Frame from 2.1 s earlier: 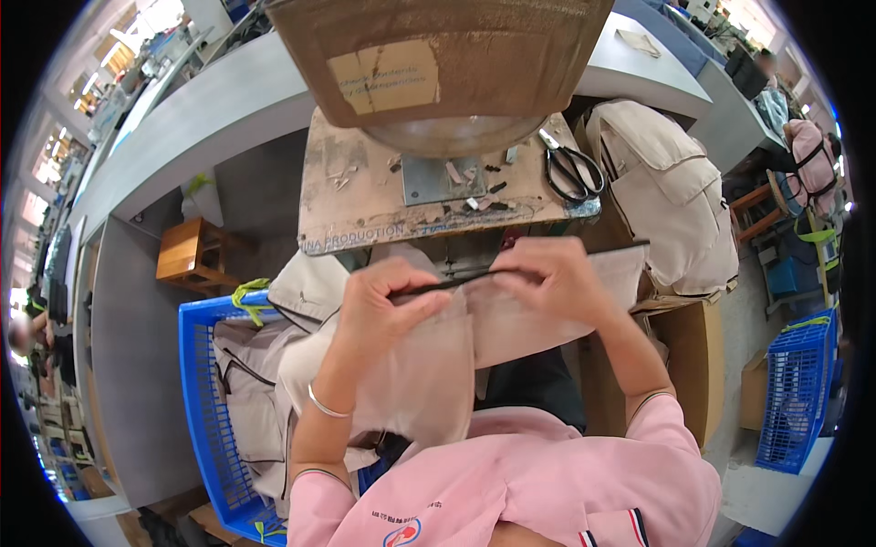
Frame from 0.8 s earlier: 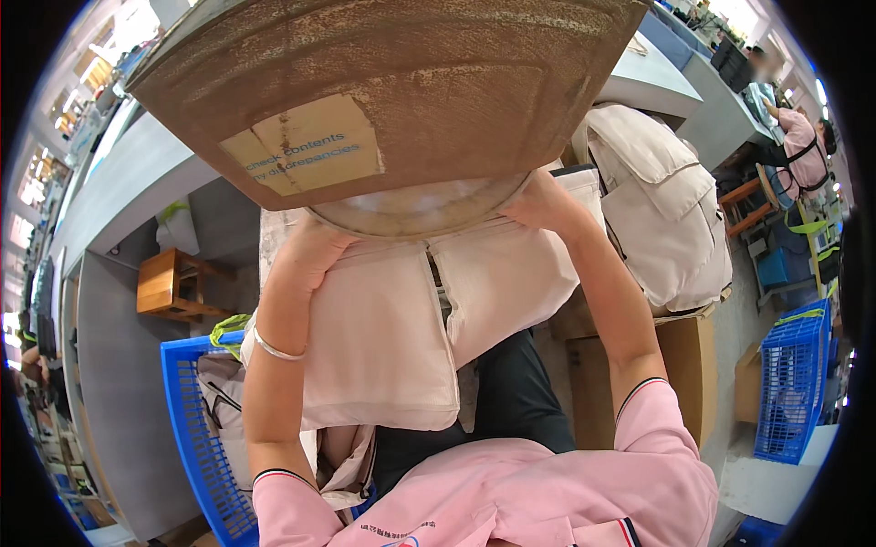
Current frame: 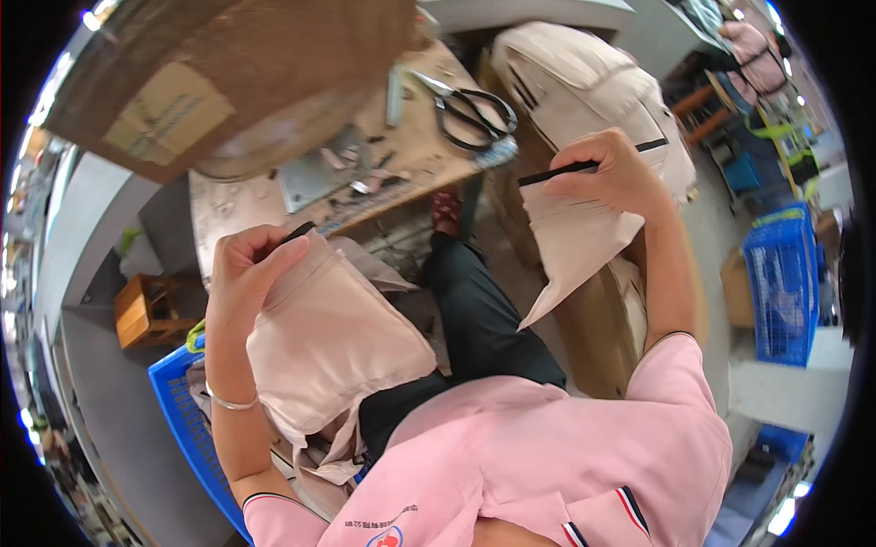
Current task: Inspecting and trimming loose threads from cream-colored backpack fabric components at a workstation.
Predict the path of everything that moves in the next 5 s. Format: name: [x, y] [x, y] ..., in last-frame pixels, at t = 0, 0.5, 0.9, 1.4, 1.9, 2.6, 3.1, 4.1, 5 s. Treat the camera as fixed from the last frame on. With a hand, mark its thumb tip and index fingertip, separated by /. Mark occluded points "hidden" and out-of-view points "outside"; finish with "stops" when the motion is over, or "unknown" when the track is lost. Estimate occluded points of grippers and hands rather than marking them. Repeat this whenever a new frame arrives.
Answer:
cream fabric panel with black edging: [578, 230] [648, 369] [648, 369] hidden hidden hidden hidden hidden hidden
cream fabric panel with black edging: [328, 335] [400, 323] [482, 292] [454, 279] [432, 204] [438, 196] [666, 228] hidden hidden
cream fabric panel with black edging: hidden hidden [327, 426] [350, 376] [320, 303] [320, 279] [305, 335] [444, 376] [436, 193]
cream fabric panel with black edging: hidden hidden hidden hidden hidden hidden [253, 391] [299, 384] [320, 255]
left hand: [304, 242]/[304, 247] [478, 216]/[449, 211] [521, 223]/[499, 235] [371, 288]/[369, 267] [315, 181]/[314, 180] [278, 154]/[279, 153] [396, 227]/[398, 222] [431, 340]/[433, 316] [301, 173]/[314, 167]
right hand: [558, 187]/[561, 175] [626, 238]/[623, 228] [383, 320]/[389, 304] [435, 231]/[442, 221] [395, 137]/[398, 134] [398, 113]/[392, 109] [653, 152]/[660, 149] [476, 288]/[473, 287] [384, 130]/[386, 121]

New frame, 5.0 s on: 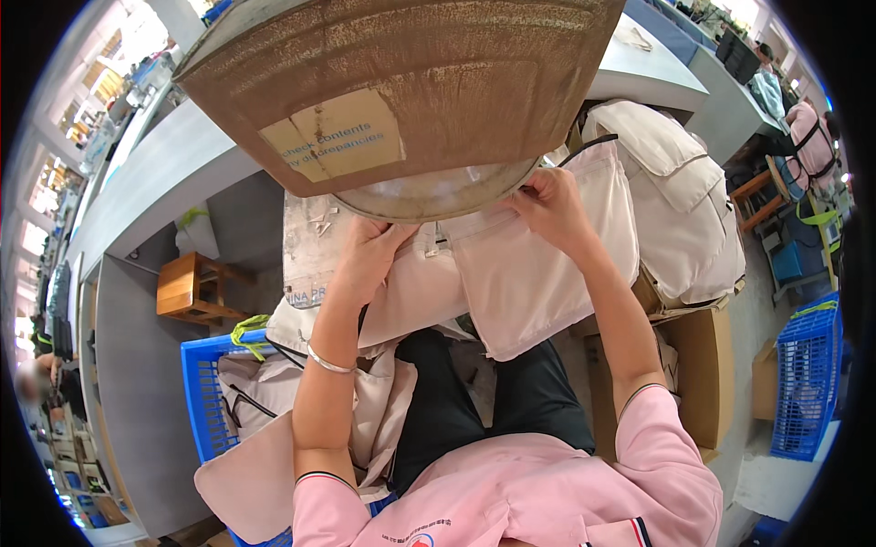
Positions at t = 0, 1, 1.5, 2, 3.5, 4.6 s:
cream fabric panel with black edging: [541, 267] [575, 243] [688, 356] hidden hidden hidden
cream fabric panel with black edging: [411, 294] [423, 287] [397, 398] [539, 351] [538, 255] hidden
cream fabric panel with black edging: hidden hidden [302, 426] [331, 413] [409, 290] [493, 334]
left hand: [415, 215]/[426, 212] [366, 219]/[378, 214] [509, 335]/[510, 324] [481, 418]/[467, 381] [401, 215]/[412, 207] [538, 294]/[514, 301]
right hand: [499, 194]/[499, 185] [573, 186]/[578, 184] [696, 285]/[702, 265] [446, 391]/[438, 381] [512, 183]/[509, 171] [547, 365]/[540, 349]

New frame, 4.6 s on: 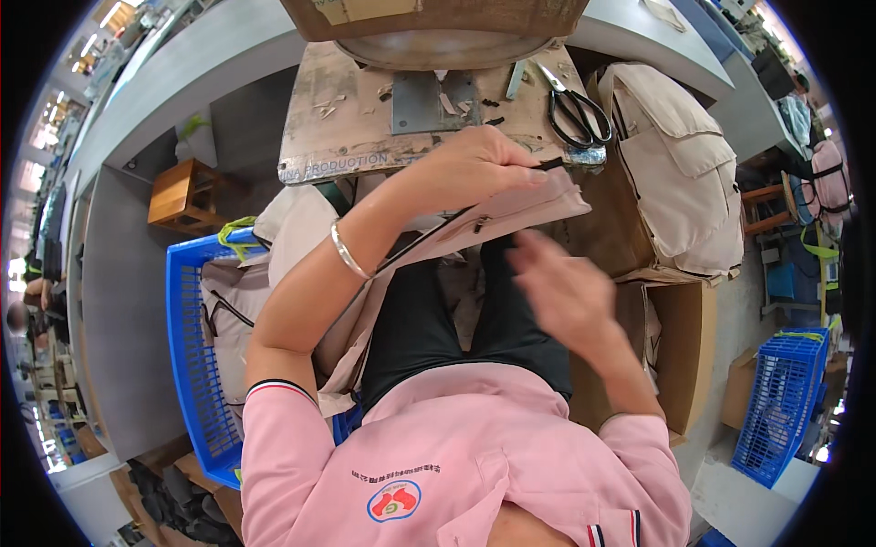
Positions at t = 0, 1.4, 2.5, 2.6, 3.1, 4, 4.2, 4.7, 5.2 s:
cream fabric panel with black edging: [493, 222] [547, 157] [715, 281] [688, 338] hidden hidden hidden hidden hidden
cream fabric panel with black edging: hidden [419, 172] [452, 202] [477, 197] [580, 230] [539, 159] stops
cream fabric panel with black edging: hidden hidden hidden hidden [326, 315] [435, 196] [427, 180] [426, 167] [429, 161]
left hand: [544, 184]/[518, 191] [432, 96]/[441, 95] [485, 143]/[485, 144] [518, 157]/[517, 154] [504, 290]/[519, 242] [448, 137]/[451, 135] [439, 112]/[447, 114] [437, 97]/[443, 92] [426, 84]/[432, 89]
right hand: [542, 271]/[538, 251] [546, 83]/[552, 82] [759, 227]/[760, 229] [727, 235]/[735, 220] [474, 259]/[475, 240] [540, 116]/[544, 109] [523, 98]/[525, 91] [527, 91]/[524, 80] [538, 83]/[541, 79]

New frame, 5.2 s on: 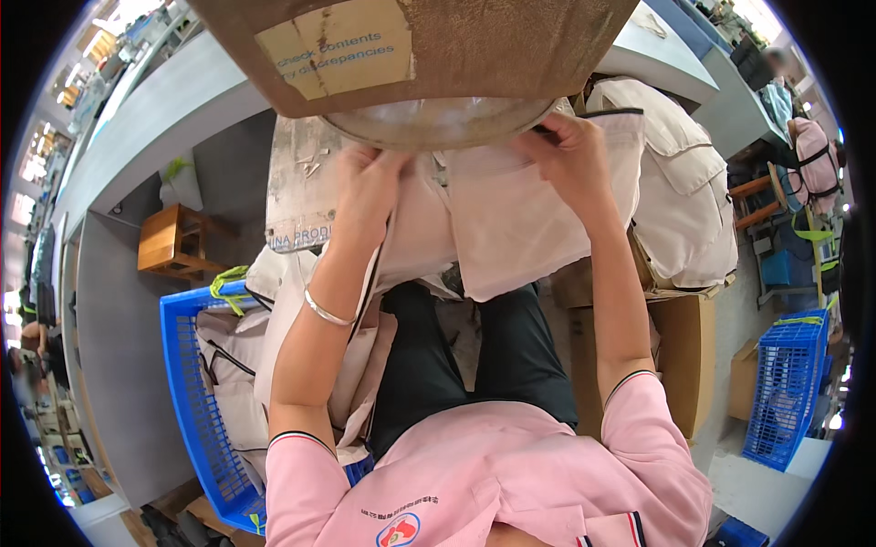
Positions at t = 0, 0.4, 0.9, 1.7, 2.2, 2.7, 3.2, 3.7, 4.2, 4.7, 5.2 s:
cream fabric panel with black edging: [527, 216] [696, 273] hidden hidden hidden hidden hidden hidden hidden hidden hidden
cream fabric panel with black edging: [415, 226] [412, 274] [453, 338] [570, 343] [572, 207] [542, 223] [559, 208] [714, 318] [664, 372] stops
cream fabric panel with black edging: hidden hidden [309, 368] [383, 372] [409, 250] [405, 243] [392, 229] [447, 291] [575, 327] [677, 305] [661, 239]
cream zippered panel with black edging: hidden hidden hidden hidden hidden hidden hidden [330, 445] [330, 445] [451, 402] [467, 354]
left hand: [404, 140]/[411, 144] [423, 222]/[433, 214] [594, 391]/[594, 378] [507, 371]/[522, 361] [429, 185]/[436, 187] [406, 153]/[418, 151] [336, 138]/[351, 136] [474, 237]/[473, 229] [596, 283]/[596, 261] [486, 316]/[474, 275] [457, 229]/[460, 226]
right hand: [523, 130]/[526, 122] [736, 239]/[741, 233] [461, 395]/[429, 390] [589, 312]/[587, 312] [518, 174]/[522, 163] [493, 139]/[492, 126] [551, 105]/[551, 103] [735, 268]/[737, 263] [436, 349]/[421, 329] [550, 255]/[560, 260] [509, 199]/[520, 191]

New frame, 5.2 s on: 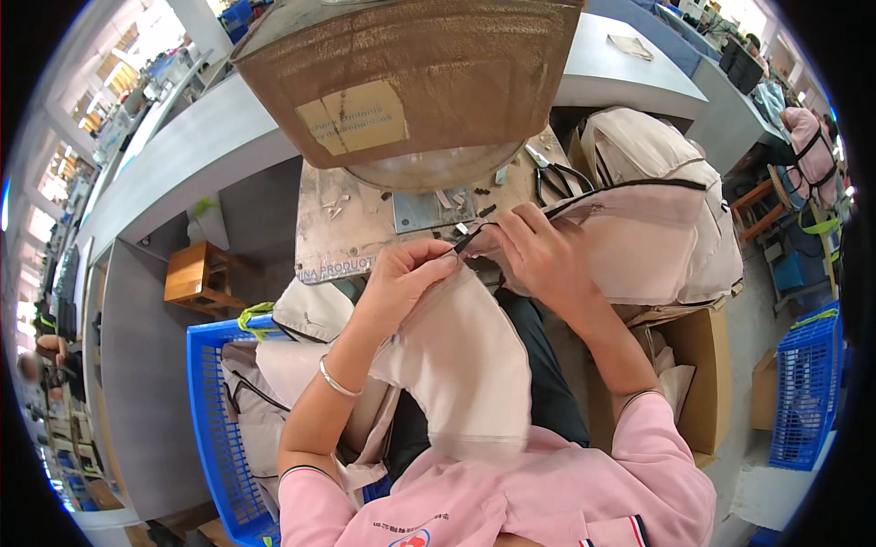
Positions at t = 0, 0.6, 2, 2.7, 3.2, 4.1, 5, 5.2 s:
cream fabric panel with black edging: [630, 249] [573, 194] [733, 404] [681, 405] hidden hidden hidden hidden
cream zippered panel with black edging: [465, 362] [456, 298] [498, 368] [537, 375] [578, 376] [573, 375] [544, 231] [542, 230]
cream zippered panel with black edging: hidden hidden hidden [341, 364] [356, 366] [398, 472] [418, 314] [424, 311]
left hand: [457, 260]/[460, 258] [430, 213]/[433, 198] [473, 319]/[469, 320] [423, 385]/[424, 370] [444, 385]/[437, 376] [446, 425]/[448, 419] [426, 208]/[432, 206] [422, 203]/[425, 191]
right hand: [500, 232]/[508, 225] [486, 191]/[493, 186] [718, 353]/[725, 353] [557, 342]/[564, 328] [626, 320]/[636, 332] [607, 292]/[612, 291] [618, 172]/[611, 172] [612, 171]/[608, 172]

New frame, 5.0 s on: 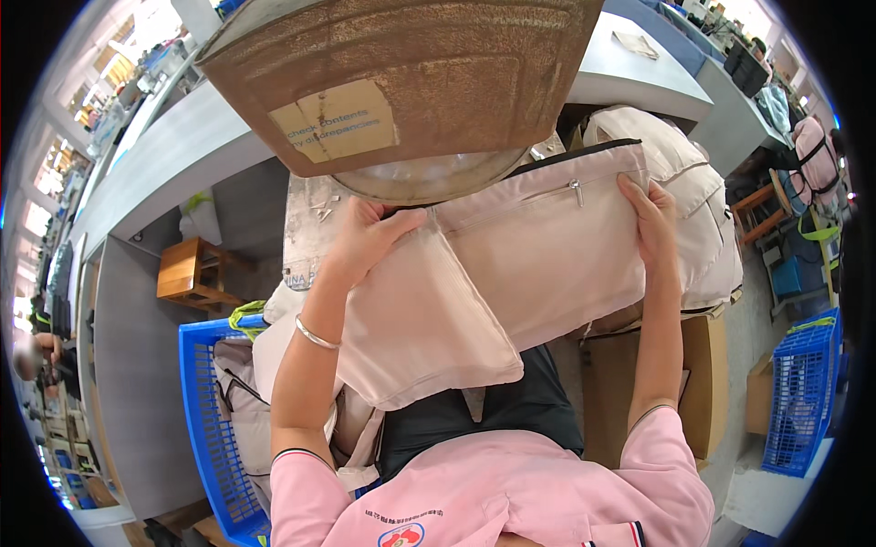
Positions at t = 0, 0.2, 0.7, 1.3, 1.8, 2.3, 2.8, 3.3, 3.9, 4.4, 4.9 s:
cream zippered panel with black edging: [547, 246] [546, 246] [559, 239] [706, 348] hidden hidden hidden hidden hidden hidden hidden
cream zippered panel with black edging: [411, 325] [417, 322] [419, 311] [440, 335] [432, 373] [482, 411] [510, 408] [603, 367] [549, 263] [545, 254] [542, 245]
cream fabric panel with black edging: hidden hidden hidden [293, 377] [293, 377] [286, 417] outside outside [435, 332] [442, 315] [442, 307]
left hand: [421, 213]/[427, 211] [417, 208]/[420, 194] [411, 199]/[411, 182] [468, 261]/[463, 248] [588, 314]/[572, 309] [460, 350]/[438, 350] [461, 419]/[456, 402] [536, 378]/[520, 331] [426, 238]/[422, 228] [421, 218]/[417, 194] [414, 207]/[407, 177]
right hand: [625, 179]/[618, 177] [619, 177]/[614, 177] [628, 171]/[623, 169] [764, 332]/[761, 333] [501, 384]/[480, 363] [510, 377]/[504, 362] [559, 374]/[552, 360] [637, 314]/[638, 290] [522, 211]/[514, 195] [519, 191]/[508, 175] [514, 180]/[510, 167]

